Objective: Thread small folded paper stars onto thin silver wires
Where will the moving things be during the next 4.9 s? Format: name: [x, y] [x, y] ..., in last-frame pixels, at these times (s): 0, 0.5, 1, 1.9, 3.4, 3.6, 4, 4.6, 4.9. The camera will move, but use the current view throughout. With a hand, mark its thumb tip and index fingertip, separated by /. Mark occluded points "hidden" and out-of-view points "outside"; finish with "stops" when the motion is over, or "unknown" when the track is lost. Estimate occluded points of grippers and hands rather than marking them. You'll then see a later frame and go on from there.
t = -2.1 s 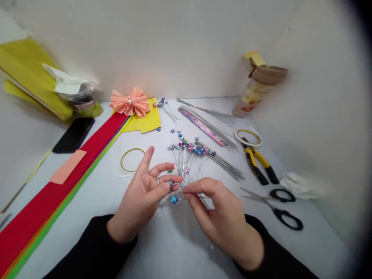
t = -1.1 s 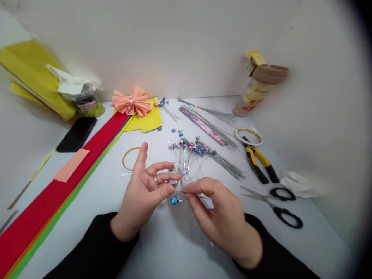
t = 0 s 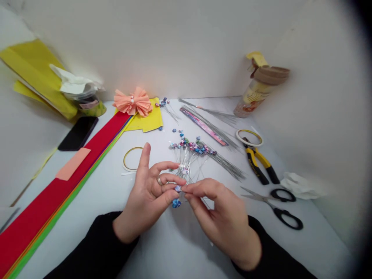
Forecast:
thin silver wire stems tipped with a blue paper star: [185, 200] [184, 196] [187, 193] [189, 195] [189, 195] [190, 197] [190, 196] [188, 197] [182, 188]
lilac folded paper star: [177, 188] [175, 182] [175, 180] [179, 185] [179, 187] [180, 188] [180, 187] [180, 187] [177, 183]
left hand: [181, 190]/[144, 144] [176, 179]/[149, 147] [175, 179]/[156, 151] [180, 182]/[153, 147] [180, 183]/[143, 146] [181, 185]/[142, 147] [182, 185]/[137, 148] [181, 186]/[135, 150] [177, 182]/[133, 146]
right hand: [191, 195]/[189, 197] [193, 193]/[188, 192] [192, 189]/[193, 186] [193, 188]/[192, 190] [192, 189]/[186, 191] [194, 190]/[187, 195] [197, 192]/[194, 200] [197, 193]/[192, 203] [190, 184]/[183, 182]

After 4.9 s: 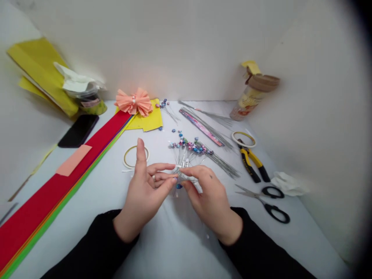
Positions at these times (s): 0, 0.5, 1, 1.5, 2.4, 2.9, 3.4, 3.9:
left hand: [177, 177]/[135, 143] [176, 177]/[135, 142] [179, 180]/[136, 143] [178, 181]/[138, 144] [177, 178]/[134, 143] [180, 181]/[139, 145] [172, 171]/[130, 141] [172, 177]/[134, 142]
right hand: [189, 179]/[183, 177] [187, 180]/[183, 183] [189, 185]/[183, 189] [189, 187]/[182, 190] [188, 180]/[183, 184] [189, 185]/[181, 188] [188, 177]/[183, 180] [182, 180]/[180, 185]

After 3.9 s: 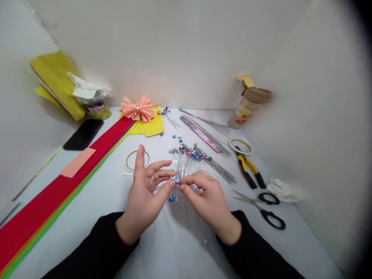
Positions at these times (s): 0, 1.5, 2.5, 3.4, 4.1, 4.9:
thin silver wire stems tipped with a blue paper star: [180, 191] [180, 179] [192, 171] [199, 177] [189, 184] [191, 178]
lilac folded paper star: [176, 181] [169, 174] [203, 156] [214, 166] [199, 155] [174, 122]
left hand: [173, 180]/[138, 146] [167, 171]/[132, 143] [184, 188]/[155, 158] [185, 190]/[156, 158] [187, 191]/[157, 157] [166, 171]/[152, 156]
right hand: [182, 184]/[180, 188] [198, 175]/[194, 173] [191, 176]/[187, 179] [204, 169]/[205, 174] [196, 173]/[191, 171] [189, 167]/[192, 176]

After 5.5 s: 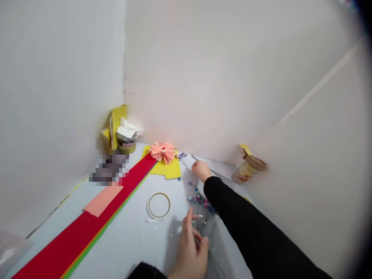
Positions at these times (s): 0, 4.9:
left hand: [201, 236]/[190, 210] outside

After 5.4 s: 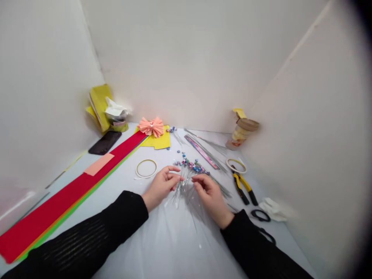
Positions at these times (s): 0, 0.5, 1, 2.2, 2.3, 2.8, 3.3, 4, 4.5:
green folded paper star: [173, 182] [173, 182] [173, 182] [173, 182] [173, 182] [173, 182] [173, 182] [179, 178] [178, 182]
thin silver wire: [192, 182] [196, 184] [194, 185] [196, 185] [196, 188] [195, 183] [190, 193] [189, 188] [190, 188]
small white strip of tape backing: hidden [188, 183] [188, 184] hidden hidden [156, 234] stops
left hand: [180, 177]/[178, 173] [181, 185]/[185, 180] [183, 186]/[187, 180] [173, 171]/[167, 157] [173, 172]/[170, 159] [180, 177]/[182, 163] [172, 172]/[161, 153] [180, 179]/[166, 156] [185, 183]/[168, 157]
right hand: [195, 184]/[192, 182] [194, 186]/[193, 184] [196, 187]/[191, 184] [200, 186]/[196, 189] [198, 191]/[193, 195] [195, 188]/[192, 185] [192, 192]/[190, 194] [189, 188]/[192, 195] [191, 192]/[193, 193]

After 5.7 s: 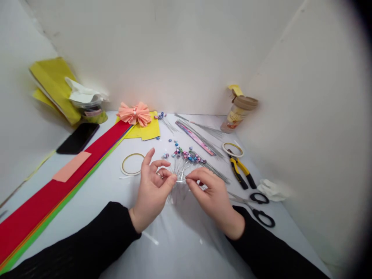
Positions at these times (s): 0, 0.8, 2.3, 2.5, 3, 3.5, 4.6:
green folded paper star: [175, 177] [180, 192] [178, 196] [182, 192] [181, 193] [180, 192] [179, 190]
thin silver wire: [186, 179] [192, 191] [191, 193] [193, 189] stops
left hand: [176, 175]/[153, 150] [179, 175]/[168, 156] [179, 182]/[171, 157] [179, 179]/[174, 160] [174, 180]/[183, 175] [175, 181]/[182, 179] [183, 186]/[184, 181]
right hand: [189, 180]/[185, 183] [196, 183]/[195, 189] [193, 186]/[192, 192] [195, 182]/[195, 189] stops

